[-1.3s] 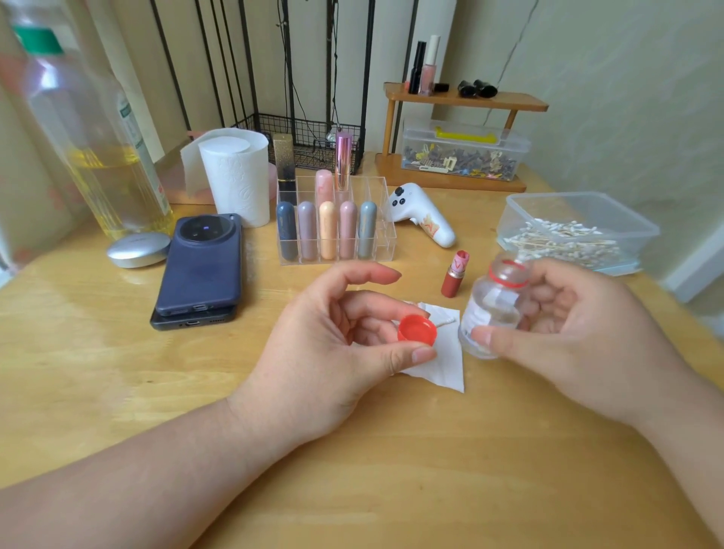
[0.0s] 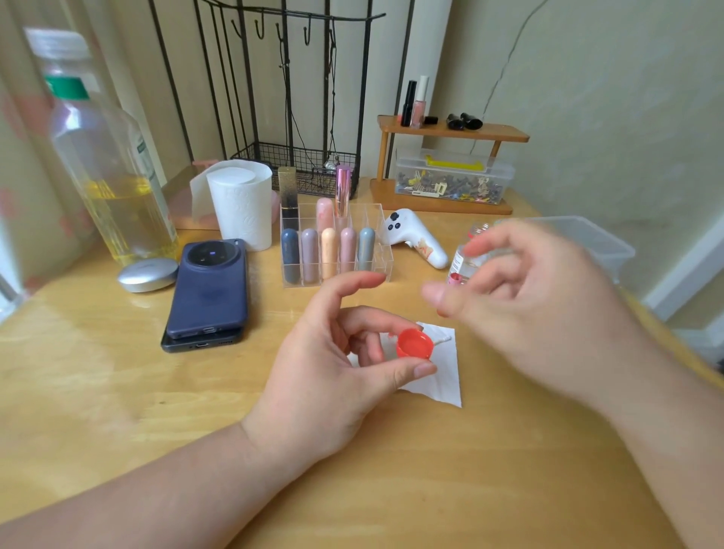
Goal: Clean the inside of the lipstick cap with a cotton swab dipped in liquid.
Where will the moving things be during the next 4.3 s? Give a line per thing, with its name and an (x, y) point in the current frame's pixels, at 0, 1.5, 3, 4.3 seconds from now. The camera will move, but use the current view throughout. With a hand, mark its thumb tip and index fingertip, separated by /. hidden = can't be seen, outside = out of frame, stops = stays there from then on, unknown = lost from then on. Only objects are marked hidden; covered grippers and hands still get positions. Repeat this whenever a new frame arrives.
round red bottle cap: (414, 344) (484, 336) stops
cotton swab: (440, 342) (440, 342) (539, 318) (515, 332)
red lipstick cap: hidden hidden (355, 301) (397, 329)
left hand: (443, 368)/(391, 277) (392, 338)/(374, 289) (380, 313)/(370, 293) (409, 329)/(377, 330)
right hand: (421, 287)/(460, 254) (470, 340)/(484, 307) (533, 311)/(530, 326) (509, 336)/(505, 326)

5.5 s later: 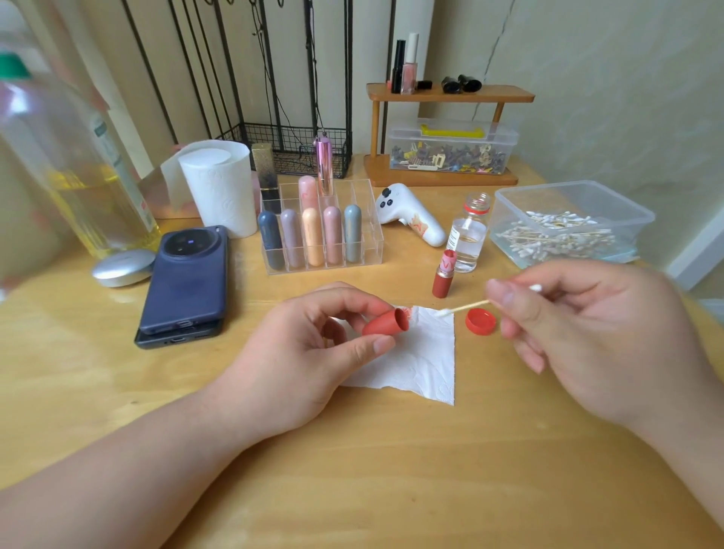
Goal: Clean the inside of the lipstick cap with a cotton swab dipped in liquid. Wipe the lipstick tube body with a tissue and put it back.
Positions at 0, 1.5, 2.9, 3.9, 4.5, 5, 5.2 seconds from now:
cotton swab: (486, 301) (444, 349) (443, 344) (516, 329) (500, 326) (510, 337) (515, 343)
red lipstick cap: (386, 324) (395, 344) (393, 340) (358, 297) (331, 280) (305, 265) (305, 268)
left hand: (398, 341)/(401, 321) (399, 354)/(415, 336) (399, 347)/(414, 332) (359, 313)/(340, 302) (344, 291)/(323, 262) (316, 270)/(312, 259) (314, 268)/(311, 261)
right hand: (497, 286)/(507, 317) (451, 353)/(459, 374) (461, 340)/(461, 361) (520, 337)/(531, 343) (499, 334)/(518, 335) (367, 298)/(360, 291) (367, 299)/(362, 285)

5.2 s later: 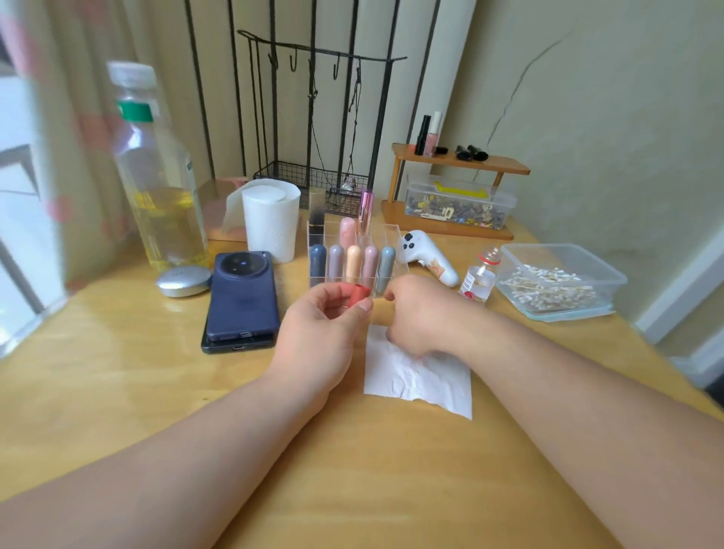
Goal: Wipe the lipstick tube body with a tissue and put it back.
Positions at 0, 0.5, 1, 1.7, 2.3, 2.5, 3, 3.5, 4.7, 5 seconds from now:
cotton swab: (533, 367) (548, 378) hidden hidden hidden hidden hidden hidden hidden hidden
red lipstick cap: (359, 295) (414, 330) (400, 293) (425, 340) (431, 346) (432, 360) (424, 344) (431, 350) (424, 349) (427, 354)
stained white tissue: (416, 372) (433, 387) (434, 354) (489, 347) (466, 360) (465, 372) (478, 378) (470, 389) (461, 407) (467, 429)
left hand: (367, 297)/(364, 290) (421, 351)/(430, 337) (409, 306)/(429, 298) (437, 356)/(433, 341) (434, 346)/(430, 369) (429, 353)/(437, 376) (422, 348)/(431, 356) (432, 348)/(439, 360) (427, 347)/(423, 367) (426, 366)/(435, 349)
right hand: (398, 327)/(392, 314) (425, 338)/(411, 291) (489, 286)/(431, 320) (493, 332)/(521, 340) (462, 359)/(468, 332) (456, 375)/(458, 333) (455, 345)/(467, 341) (466, 333)/(449, 342) (433, 360)/(424, 321) (449, 380)/(426, 331)

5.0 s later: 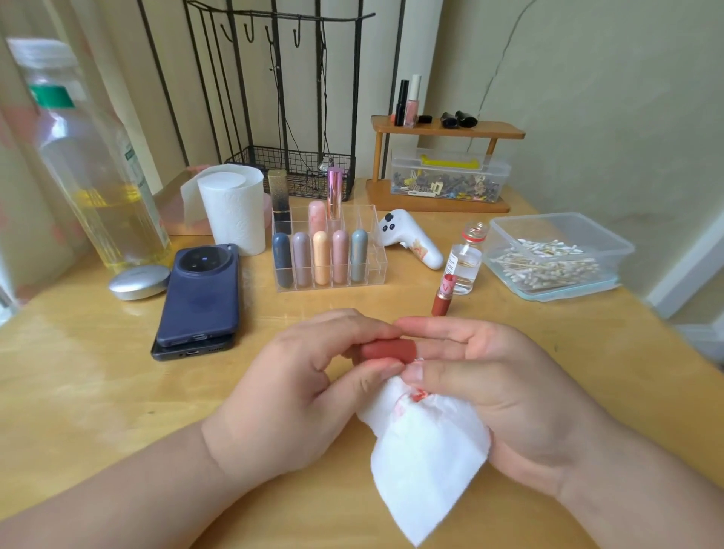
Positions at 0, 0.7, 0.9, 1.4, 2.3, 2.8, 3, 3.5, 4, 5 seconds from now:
red lipstick cap: (388, 351) (389, 348) (389, 349) (373, 342) (347, 338) (383, 329) (393, 345) (362, 327) (332, 310) (332, 310)
red and pink lipstick tube: (443, 295) (443, 295) (443, 295) (443, 295) (443, 295) (443, 295) (443, 295) (443, 295) (445, 295) (391, 320)
stained white tissue: (425, 441) (412, 447) (417, 440) (437, 402) (399, 399) (401, 415) stops
left hand: (386, 365)/(398, 345) (391, 347)/(389, 340) (395, 349)/(394, 329) (369, 343)/(383, 348) (360, 339)/(352, 339) (377, 317)/(388, 339) (382, 342)/(391, 352) (339, 315)/(334, 319) (352, 318)/(330, 277) (404, 354)/(395, 343)
right hand: (407, 383)/(389, 324) (402, 395)/(378, 336) (409, 393)/(383, 336) (439, 350)/(415, 286) (417, 363)/(423, 340) (400, 364)/(402, 312) (389, 366)/(385, 332) (447, 293)/(483, 278) (435, 298)/(468, 229) (406, 339)/(417, 313)

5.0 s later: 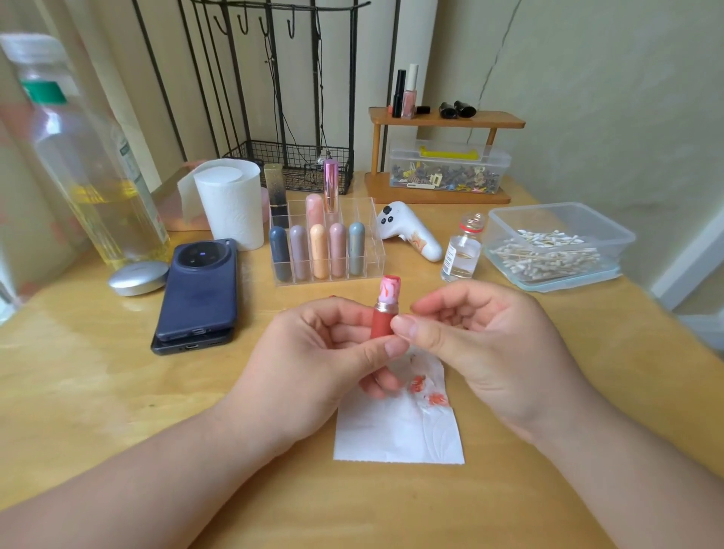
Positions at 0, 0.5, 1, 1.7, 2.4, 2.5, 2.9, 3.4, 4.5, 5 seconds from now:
red and pink lipstick tube: (385, 310) (367, 301) (390, 324) (348, 287) (349, 295) (356, 301) (376, 315) (376, 316) (413, 315) (410, 323)
stained white tissue: (398, 413) (397, 405) (416, 400) (419, 327) (446, 348) (447, 345) (426, 374) (424, 375) (400, 382) (400, 388)
left hand: (400, 345)/(391, 335) (387, 329)/(385, 327) (406, 354)/(404, 344) (381, 324)/(370, 319) (385, 340)/(384, 330) (388, 342)/(387, 335) (400, 356)/(401, 346) (392, 340)/(402, 358) (417, 364)/(413, 368) (415, 376)/(404, 354)
right hand: (402, 329)/(414, 304) (417, 338)/(448, 346) (422, 365)/(436, 361) (449, 290)/(392, 290) (446, 315)/(428, 300) (437, 318)/(427, 302) (415, 327)/(400, 321) (468, 295)/(401, 327) (398, 338)/(398, 327) (398, 347)/(399, 330)

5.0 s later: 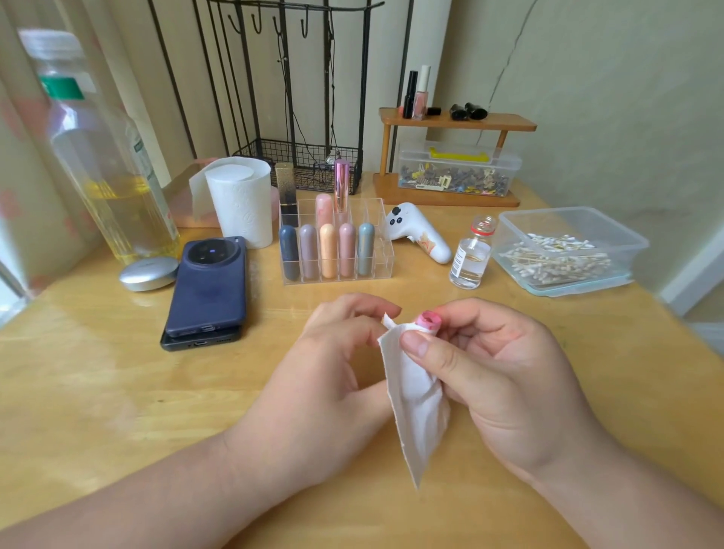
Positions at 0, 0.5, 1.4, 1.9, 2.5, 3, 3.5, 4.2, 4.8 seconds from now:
stained white tissue: (414, 391) (422, 392) (415, 390) (414, 392) (416, 394) (435, 387) (439, 379) (440, 374) (431, 380)
left hand: (425, 378)/(414, 355) (429, 381)/(418, 341) unknown
right hand: (410, 349)/(411, 332) (415, 341)/(420, 324) (417, 346)/(423, 328) (411, 356)/(414, 335) (424, 340)/(417, 341) (438, 333)/(415, 332) (451, 325)/(414, 328) (451, 327)/(418, 321) (437, 330)/(411, 323)

